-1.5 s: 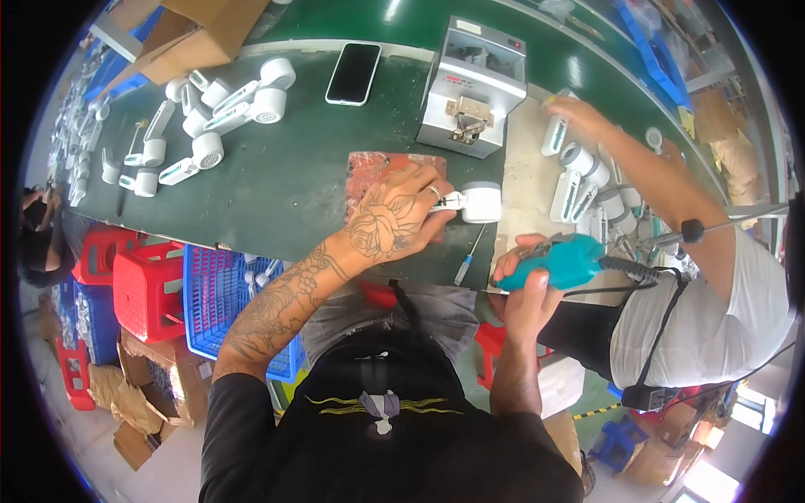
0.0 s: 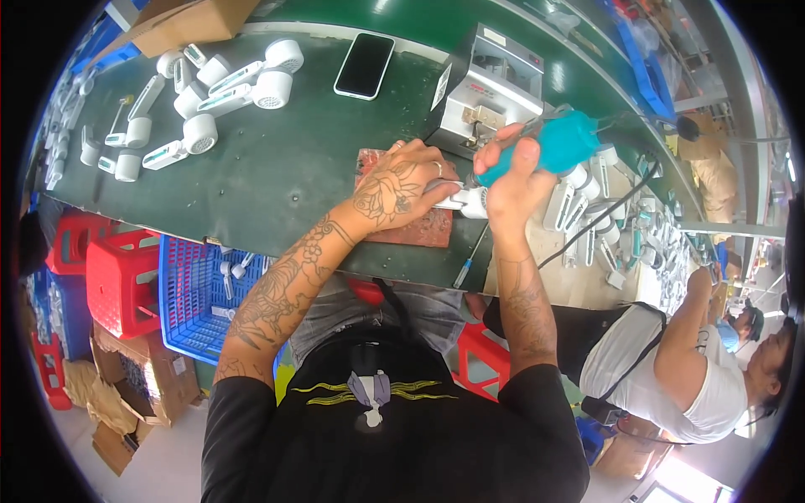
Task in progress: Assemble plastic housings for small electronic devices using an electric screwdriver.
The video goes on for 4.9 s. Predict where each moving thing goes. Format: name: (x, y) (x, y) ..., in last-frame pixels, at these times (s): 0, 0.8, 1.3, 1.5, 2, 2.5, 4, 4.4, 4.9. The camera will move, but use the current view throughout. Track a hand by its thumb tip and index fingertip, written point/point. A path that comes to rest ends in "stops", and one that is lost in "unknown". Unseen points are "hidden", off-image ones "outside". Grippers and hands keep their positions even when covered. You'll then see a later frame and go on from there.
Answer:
teal electric screwdriver: (543, 148) (566, 106) (568, 158) (556, 167) (557, 173) (594, 276) (579, 320) (577, 259) (565, 107)
white handheld fan housing: (463, 200) (465, 198) (466, 197) (461, 196) (466, 198) (409, 207) (189, 158) stops
white handheld fan housing: hidden hidden hidden hidden hidden hidden (564, 183) (480, 207) (468, 199)
left hand: (451, 191)/(449, 181) (449, 187)/(446, 180) (450, 186)/(448, 178) (448, 186)/(446, 180) (454, 189)/(452, 183) (373, 208)/(390, 186) (559, 203)/(543, 184) (456, 211)/(456, 193) (446, 191)/(450, 182)
right hand: (526, 136)/(503, 131) (542, 87)/(523, 89) (560, 145)/(519, 135) (543, 158)/(507, 146) (539, 165)/(510, 165) (613, 291)/(577, 241) (564, 332)/(545, 289) (579, 266)/(545, 233) (548, 91)/(522, 91)

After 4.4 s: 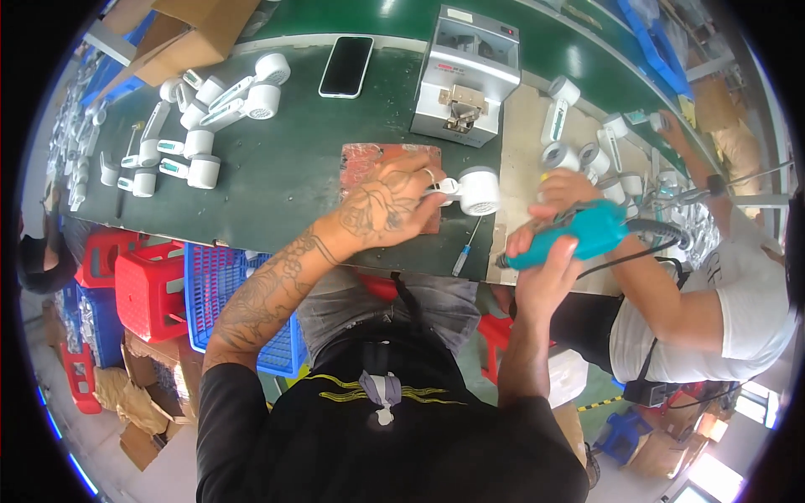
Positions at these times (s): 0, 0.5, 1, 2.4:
teal electric screwdriver: (572, 235) (532, 69) (535, 106) (523, 80)
white handheld fan housing: (465, 190) (455, 183) stops
left hand: (439, 196)/(439, 178) (431, 177)/(437, 168) (429, 176)/(438, 163) (424, 176)/(432, 167)
right hand: (572, 241)/(537, 210) (506, 55)/(487, 63) (516, 91)/(482, 98) (495, 65)/(477, 78)

